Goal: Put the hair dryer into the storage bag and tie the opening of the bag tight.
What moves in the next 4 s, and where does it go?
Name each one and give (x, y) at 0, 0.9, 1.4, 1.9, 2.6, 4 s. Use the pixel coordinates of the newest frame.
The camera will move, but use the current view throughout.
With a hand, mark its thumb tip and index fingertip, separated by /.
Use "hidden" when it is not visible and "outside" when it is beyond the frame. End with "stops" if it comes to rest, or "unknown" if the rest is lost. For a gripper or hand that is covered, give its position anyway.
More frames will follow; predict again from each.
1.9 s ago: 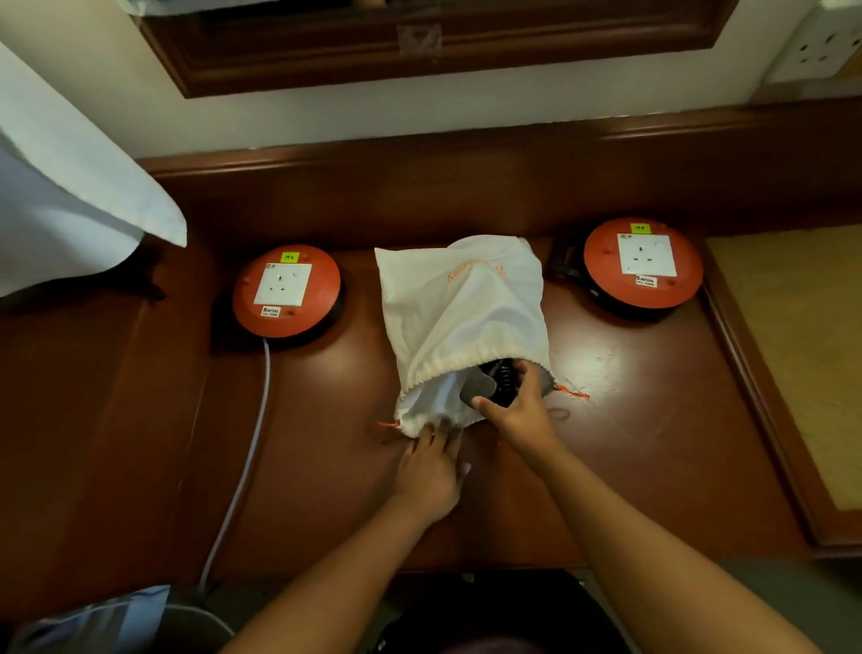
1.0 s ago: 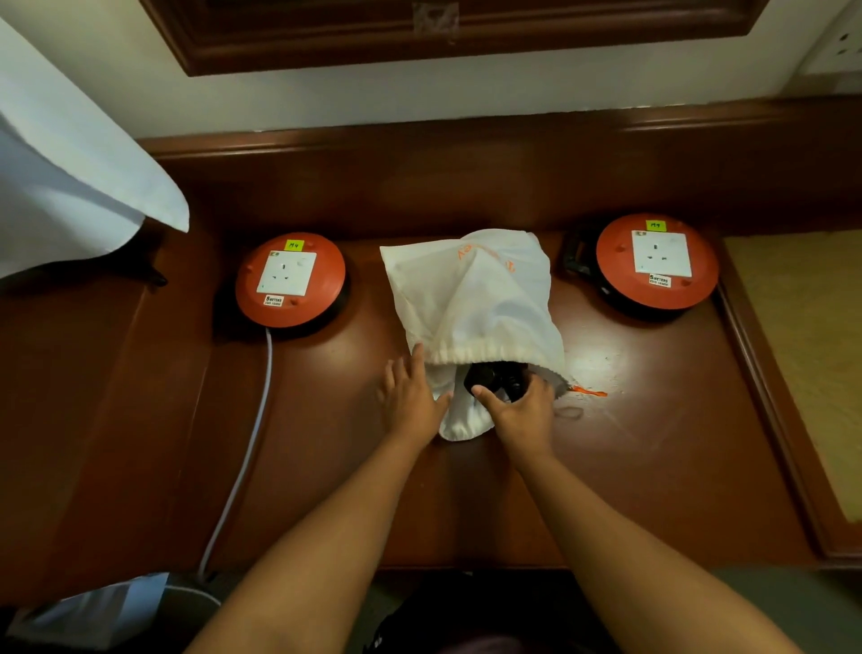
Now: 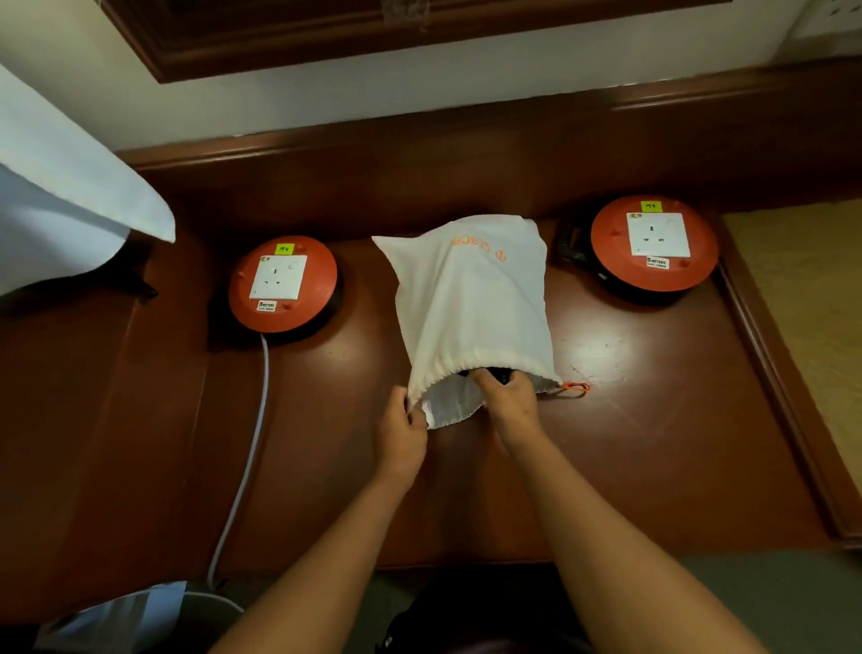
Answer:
black hair dryer with cord: (493, 373) (452, 388) hidden hidden hidden hidden
left hand: (415, 410)/(420, 409) (409, 417)/(411, 418) (400, 430)/(399, 422) (406, 420)/(404, 415) (388, 418)/(385, 412) (373, 408)/(373, 413)
right hand: (470, 367)/(476, 358) (451, 388)/(444, 370) (469, 414)/(457, 403) (449, 389)/(417, 349) (428, 395)/(384, 360) (584, 386)/(581, 397)

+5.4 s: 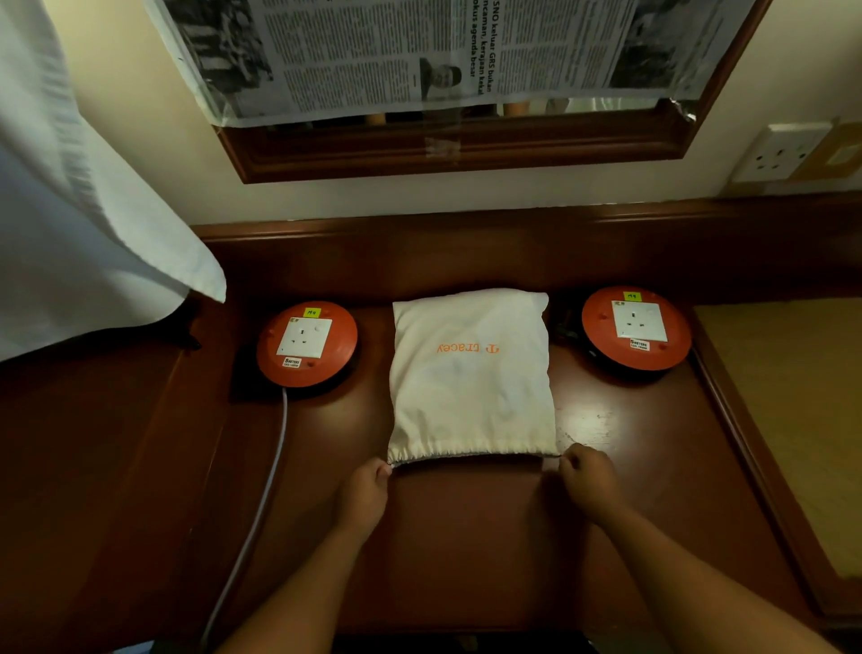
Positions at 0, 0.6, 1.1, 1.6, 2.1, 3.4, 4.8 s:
white drawstring bag with orange cords: (471, 375) (470, 374) (470, 373) (470, 376) (468, 375) (464, 381) (473, 398)
left hand: (383, 466)/(389, 479) (393, 472)/(381, 447) (386, 464)/(391, 478) (413, 469)/(401, 449) (397, 462)/(392, 473) (383, 471)/(382, 483) (420, 497)/(416, 509)
right hand: (567, 464)/(565, 473) (558, 459)/(554, 436) (556, 453)/(550, 463) (534, 465)/(527, 452) (546, 452)/(540, 459) (537, 457)/(536, 468) (524, 482)/(515, 497)

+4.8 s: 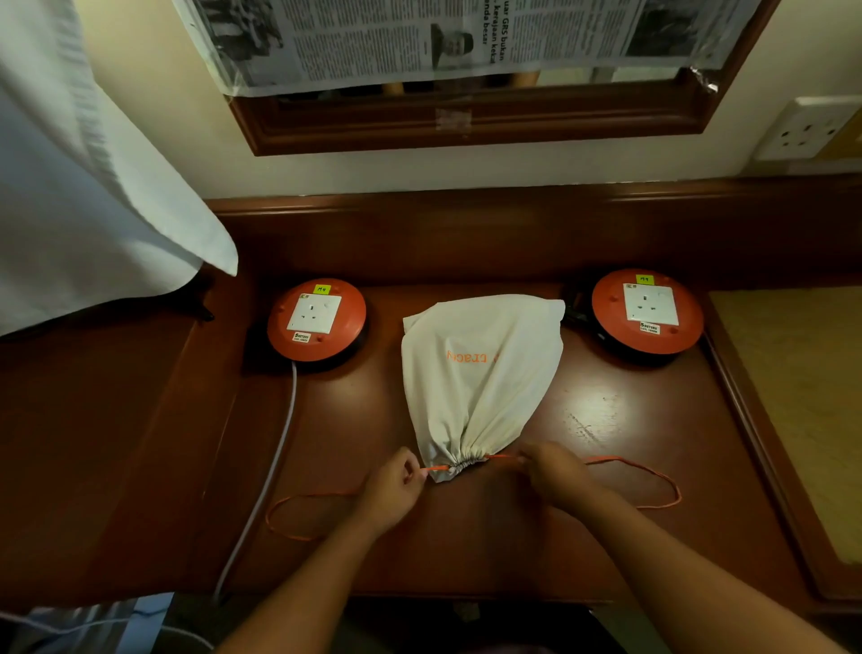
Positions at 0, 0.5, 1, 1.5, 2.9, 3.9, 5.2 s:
white drawstring bag with orange cords: (478, 375) (476, 377) (477, 381) (477, 382) (477, 383) (477, 377) (481, 404)
left hand: (422, 469)/(418, 480) (425, 472)/(428, 489) (411, 473)/(418, 489) (406, 483)/(404, 489) (433, 472)/(433, 472) (412, 421)/(406, 423) (414, 494)/(443, 525)
right hand: (525, 459)/(516, 472) (518, 449)/(518, 458) (537, 466)/(537, 478) (531, 466)/(530, 473) (508, 462)/(510, 469) (528, 388)/(524, 398) (512, 476)/(503, 478)

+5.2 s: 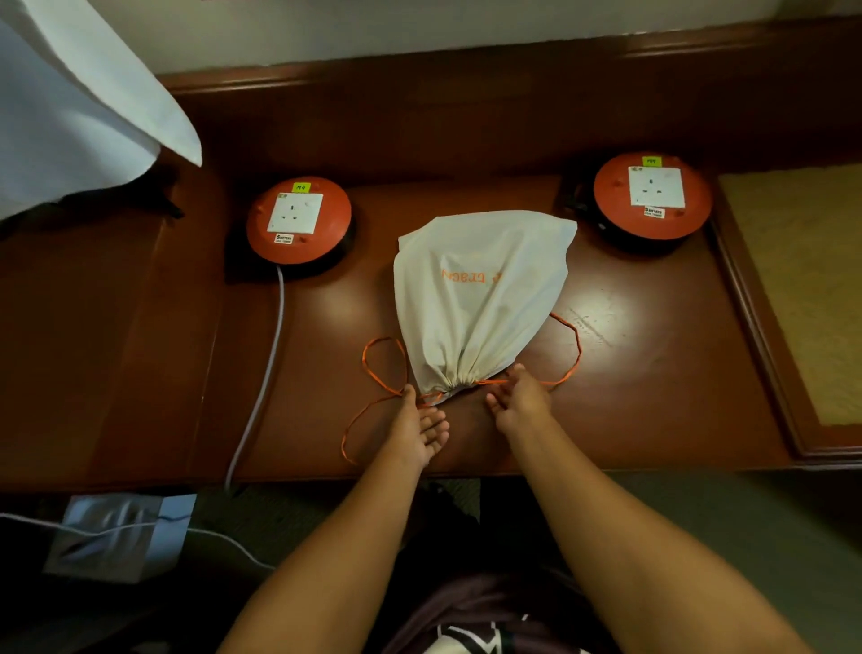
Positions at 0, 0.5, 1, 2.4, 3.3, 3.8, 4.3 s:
white drawstring bag with orange cords: (477, 295) (481, 297) (482, 295) (479, 295) (475, 293) (470, 233) (465, 234)
left hand: (412, 385)/(442, 411) (384, 357)/(387, 353) (416, 239)/(437, 247) (417, 257)/(402, 259) (415, 259)/(399, 253) (410, 201)/(393, 197) (414, 201)/(388, 190)
right hand: (509, 363)/(500, 367) (543, 336)/(537, 341) (547, 234)/(527, 244) (553, 243)/(572, 247) (532, 238)/(554, 232) (516, 178)/(540, 175) (512, 189)/(536, 184)

